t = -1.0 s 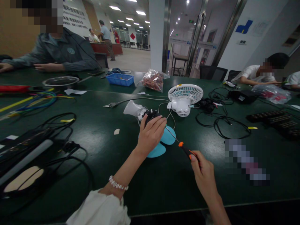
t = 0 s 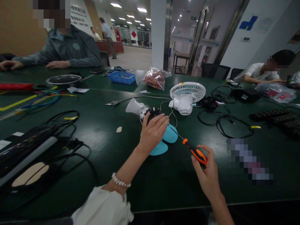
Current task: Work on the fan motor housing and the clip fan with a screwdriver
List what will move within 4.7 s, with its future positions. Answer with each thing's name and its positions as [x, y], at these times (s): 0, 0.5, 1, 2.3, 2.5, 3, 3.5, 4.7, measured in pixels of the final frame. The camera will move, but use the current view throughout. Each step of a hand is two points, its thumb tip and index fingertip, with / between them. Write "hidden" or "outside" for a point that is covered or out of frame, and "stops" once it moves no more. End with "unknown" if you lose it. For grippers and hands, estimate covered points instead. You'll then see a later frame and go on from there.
right hand: [194, 157]/[196, 149] [193, 157]/[190, 152] [196, 156]/[196, 149] [192, 157]/[192, 153] [193, 156]/[190, 157] [191, 158]/[194, 149] [193, 156]/[191, 151] [194, 158]/[196, 148]

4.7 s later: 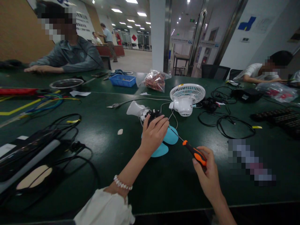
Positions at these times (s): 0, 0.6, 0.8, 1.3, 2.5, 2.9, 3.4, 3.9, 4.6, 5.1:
right hand: [194, 159]/[197, 149] [191, 158]/[192, 149] [192, 158]/[194, 152] [190, 159]/[191, 150] [191, 158]/[192, 150] [194, 157]/[189, 157] [194, 159]/[195, 147] [192, 158]/[193, 149] [193, 157]/[190, 156] [193, 158]/[194, 153]

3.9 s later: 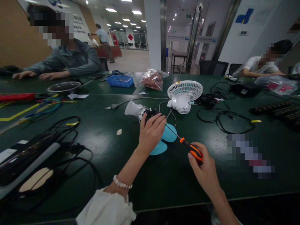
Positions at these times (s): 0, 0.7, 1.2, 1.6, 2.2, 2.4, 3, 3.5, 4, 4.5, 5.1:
right hand: [190, 155]/[191, 146] [191, 154]/[188, 152] [191, 155]/[192, 149] [191, 154]/[189, 148] [192, 154]/[188, 150] [188, 155]/[190, 147] [191, 154]/[189, 147] [191, 153]/[188, 151] [189, 155]/[191, 149] stops

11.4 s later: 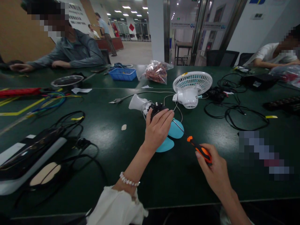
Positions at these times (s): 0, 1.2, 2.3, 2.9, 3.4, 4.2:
orange and black screwdriver: [193, 142] [195, 139] [195, 138] [196, 139] [198, 137] [196, 139]
right hand: [197, 155]/[198, 149] [207, 146]/[203, 139] [210, 144]/[202, 138] [207, 148]/[202, 141] [209, 150]/[209, 141] [207, 150]/[203, 147]

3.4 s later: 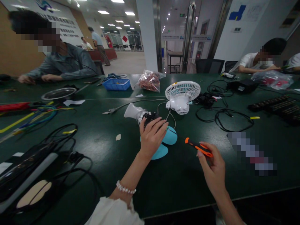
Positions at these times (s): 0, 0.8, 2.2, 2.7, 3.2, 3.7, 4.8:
right hand: [200, 153]/[200, 145] [199, 154]/[196, 151] [199, 152]/[194, 152] [197, 153]/[194, 154] [195, 155]/[194, 154] [192, 156]/[194, 152] [190, 157]/[191, 147]

